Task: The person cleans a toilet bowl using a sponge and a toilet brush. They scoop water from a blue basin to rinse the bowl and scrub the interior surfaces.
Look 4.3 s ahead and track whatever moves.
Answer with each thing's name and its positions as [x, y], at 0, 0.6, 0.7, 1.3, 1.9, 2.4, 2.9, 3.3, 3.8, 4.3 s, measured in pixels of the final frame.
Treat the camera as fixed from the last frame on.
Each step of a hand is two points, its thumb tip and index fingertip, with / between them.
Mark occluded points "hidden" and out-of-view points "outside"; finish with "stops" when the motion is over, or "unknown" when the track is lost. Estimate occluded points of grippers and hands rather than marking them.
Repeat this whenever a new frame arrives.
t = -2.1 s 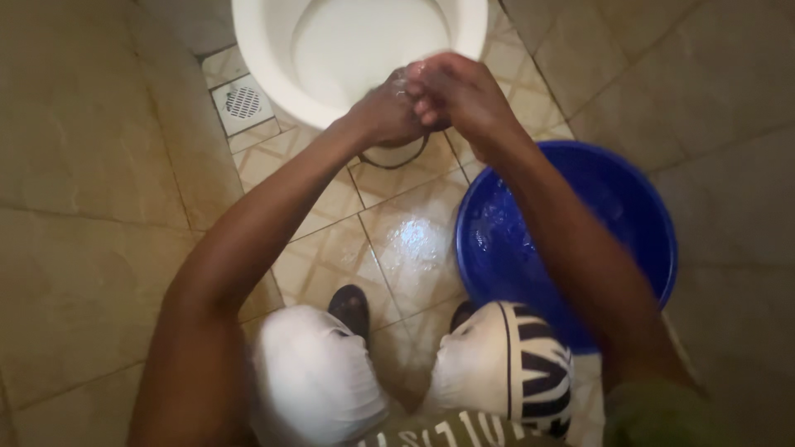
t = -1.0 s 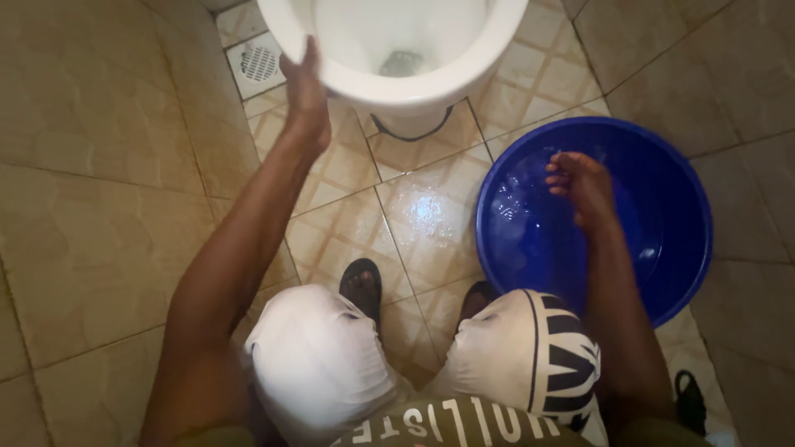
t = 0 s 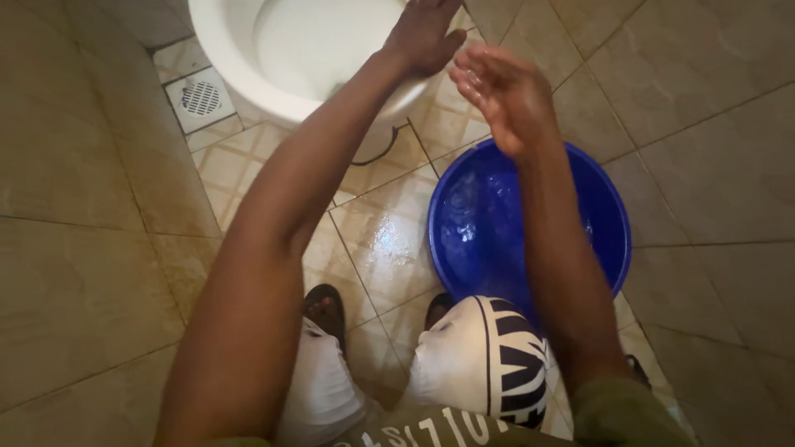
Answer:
left hand: [462, 42]/[460, 3] [414, 109]/[432, 77] [424, 91]/[430, 75] outside outside outside outside outside outside outside
right hand: [500, 69]/[483, 65] [546, 205]/[541, 201] [550, 214]/[543, 209] outside outside outside outside outside outside outside

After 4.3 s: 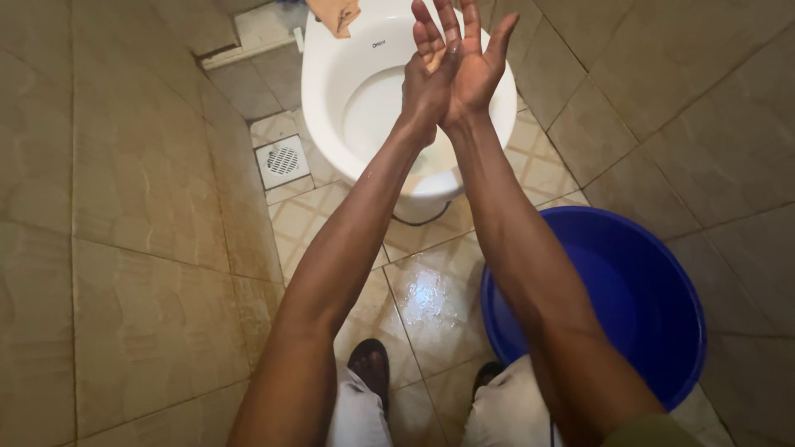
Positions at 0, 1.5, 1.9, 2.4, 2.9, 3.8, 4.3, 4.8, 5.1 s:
left hand: [455, 44]/[457, 51] [473, 71]/[480, 80] [470, 66]/[482, 66] [476, 74]/[476, 68] [468, 58]/[461, 97] [439, 91]/[441, 91] [424, 65]/[428, 83] [430, 53]/[430, 78] [427, 61]/[430, 77]
right hand: [517, 20]/outside [538, 30]/outside [565, 9]/outside outside outside outside outside outside outside

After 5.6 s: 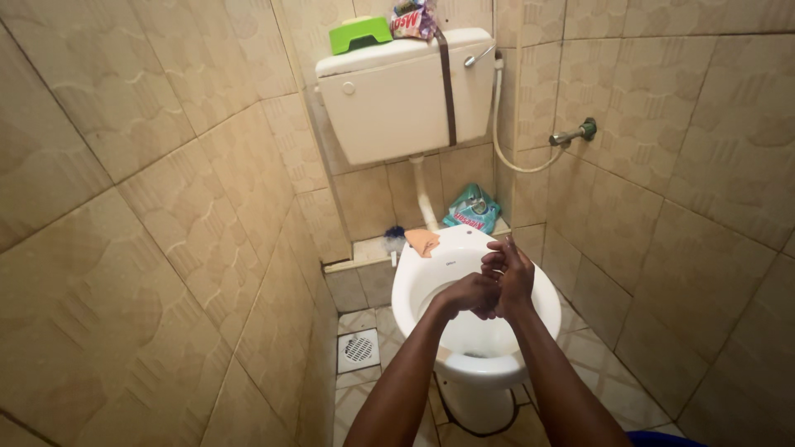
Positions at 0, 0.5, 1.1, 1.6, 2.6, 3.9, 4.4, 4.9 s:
left hand: [499, 291]/[499, 302] [503, 291]/[504, 302] [510, 282]/[502, 292] [482, 268]/[474, 267] [479, 281]/[481, 285] [416, 277]/[416, 291] [440, 306]/[436, 306] [454, 315]/[447, 314]
right hand: [509, 238]/[492, 247] [515, 239]/[497, 249] [555, 226]/[533, 235] unknown

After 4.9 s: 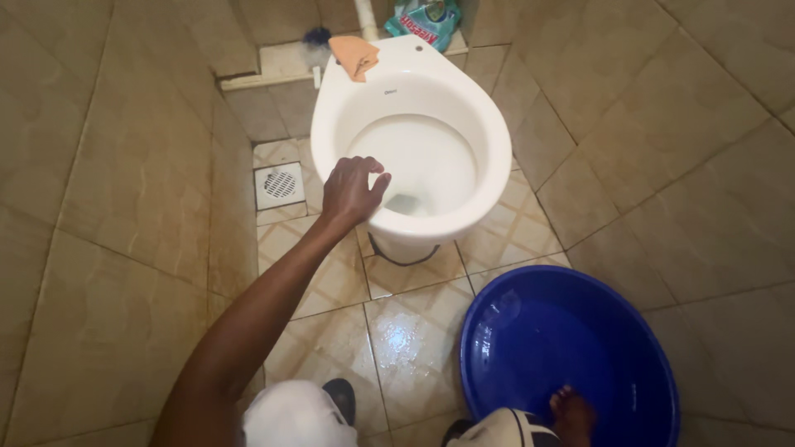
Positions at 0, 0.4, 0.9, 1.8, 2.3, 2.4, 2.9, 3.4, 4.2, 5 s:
left hand: [388, 176]/[379, 172] [383, 163]/[385, 163] [344, 166]/[311, 134] [333, 132]/[302, 115] [464, 226]/[451, 176] [483, 250]/[492, 207] [525, 189]/[524, 192] [454, 141]/[460, 158] [458, 152]/[455, 162] [444, 116]/[465, 123]
right hand: [545, 384]/[536, 385] [534, 263]/[522, 258] [415, 170]/[404, 161] [517, 192]/[518, 186] [544, 325]/[542, 320] [560, 369]/[556, 362] [575, 301]/[568, 294] [497, 144]/[491, 147] [464, 162]/[463, 174] [484, 136]/[474, 146]

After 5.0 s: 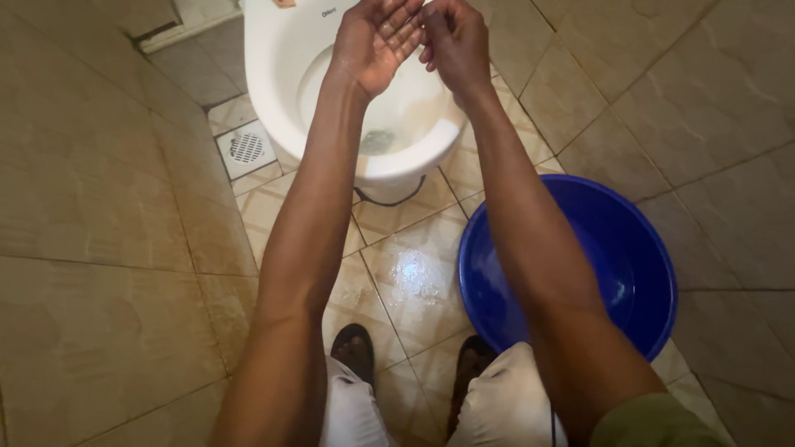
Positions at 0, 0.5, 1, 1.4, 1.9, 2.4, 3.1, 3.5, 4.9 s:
left hand: outside outside outside/[419, 6] outside outside outside outside/[391, 2] outside [467, 55]/outside
right hand: [428, 6]/[421, 23] [406, 11]/[402, 13] outside/[419, 10] outside/[415, 14] outside outside outside [339, 63]/[362, 2] outside

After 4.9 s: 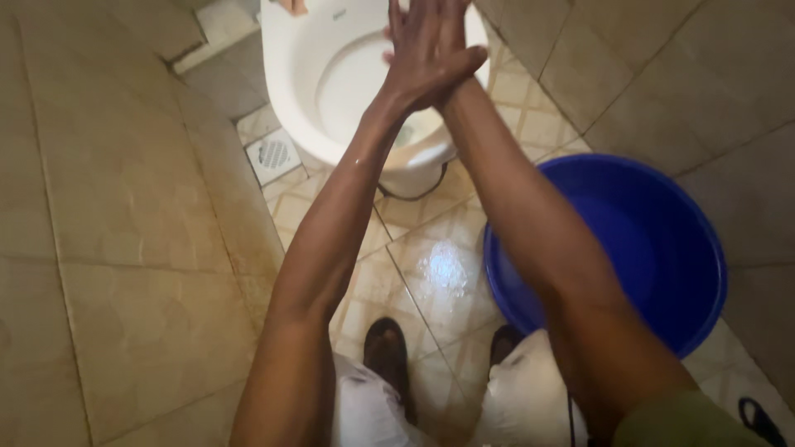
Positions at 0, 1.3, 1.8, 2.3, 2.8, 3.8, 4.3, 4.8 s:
left hand: [478, 56]/outside outside/[411, 16] outside outside outside outside outside outside
right hand: outside outside/[416, 9] [382, 32]/[386, 3] outside outside outside outside outside

